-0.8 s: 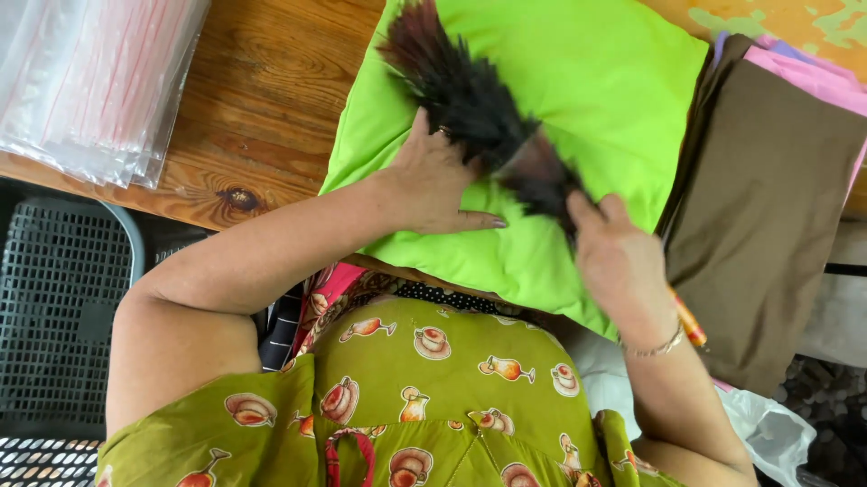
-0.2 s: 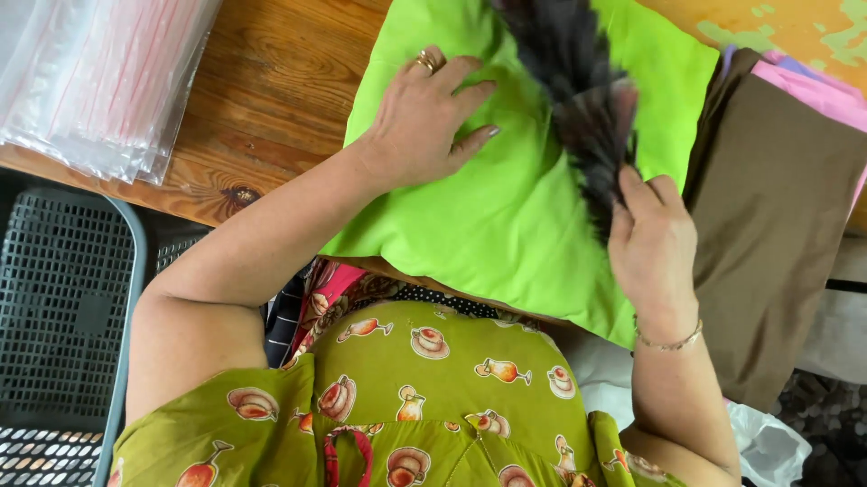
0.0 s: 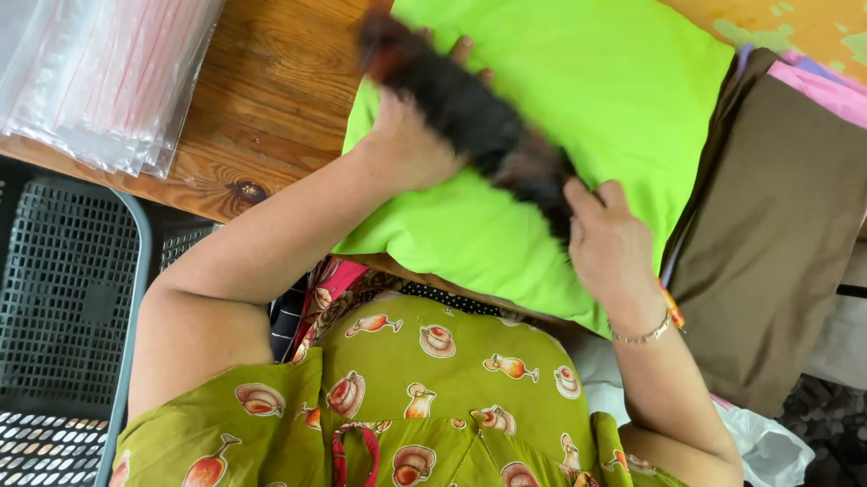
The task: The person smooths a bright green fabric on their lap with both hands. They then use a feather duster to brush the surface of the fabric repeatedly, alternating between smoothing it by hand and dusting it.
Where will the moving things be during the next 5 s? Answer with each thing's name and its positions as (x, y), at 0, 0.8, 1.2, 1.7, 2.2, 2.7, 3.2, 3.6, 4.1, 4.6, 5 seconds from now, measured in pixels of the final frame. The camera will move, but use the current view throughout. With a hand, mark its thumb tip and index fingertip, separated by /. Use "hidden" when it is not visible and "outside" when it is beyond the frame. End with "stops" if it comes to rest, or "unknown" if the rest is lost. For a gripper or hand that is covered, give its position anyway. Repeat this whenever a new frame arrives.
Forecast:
black feather duster: (522, 160) (607, 164) (669, 158) (678, 156) (639, 176) (620, 188) (541, 247) (527, 266) (640, 200) (609, 190) (580, 170)
bright green fabric cushion: (539, 142) (532, 139) (532, 133) (532, 125) (534, 128) (534, 137) (541, 139) (534, 135) (532, 127) (532, 130) (535, 161)
left hand: (496, 145)/(489, 75) (487, 121)/(476, 64) (480, 108)/(471, 42) (521, 177)/(510, 112) (490, 277)/(506, 231) (487, 271)/(475, 256) (491, 70)/(493, 27) (485, 44)/(490, 4) (524, 186)/(526, 73) (499, 242)/(499, 247) (539, 217)/(522, 180)
right hand: (587, 220)/(577, 184) (621, 271)/(625, 220) (673, 257)/(684, 212) (670, 258)/(679, 222) (668, 256)/(674, 232) (667, 261)/(671, 230) (613, 307)/(585, 273) (616, 306)/(587, 279) (676, 274)/(676, 250) (680, 245)/(669, 214) (654, 213)/(644, 187)

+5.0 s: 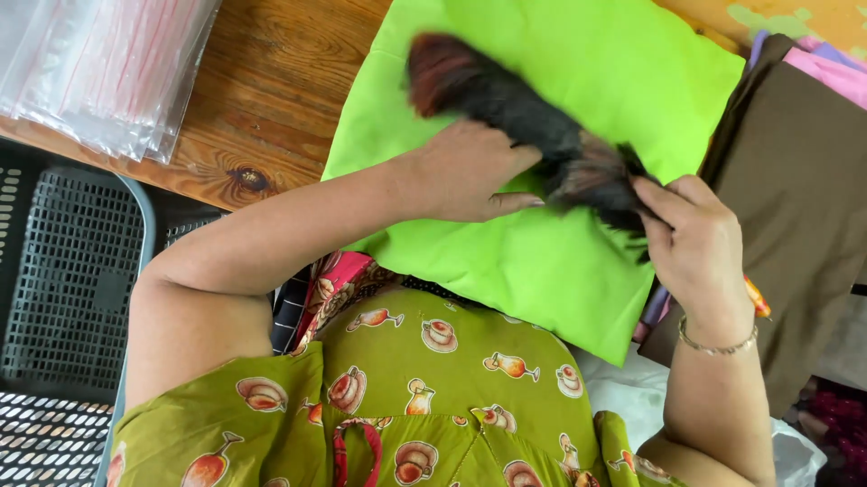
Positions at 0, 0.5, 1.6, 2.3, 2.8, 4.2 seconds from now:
black feather duster: (583, 162) (577, 75) (740, 150) (561, 191) (761, 178) (718, 167)
left hand: (538, 208)/(522, 171) (528, 204)/(547, 136) (517, 156)/(491, 73) (497, 98)/(464, 46) (448, 67)/(426, 49) (495, 102)/(473, 31)
right hand: (658, 206)/(648, 179) (627, 145)/(612, 113) (731, 247)/(745, 207) (623, 283)/(626, 234) (734, 296)/(750, 241) (670, 274)/(694, 223)

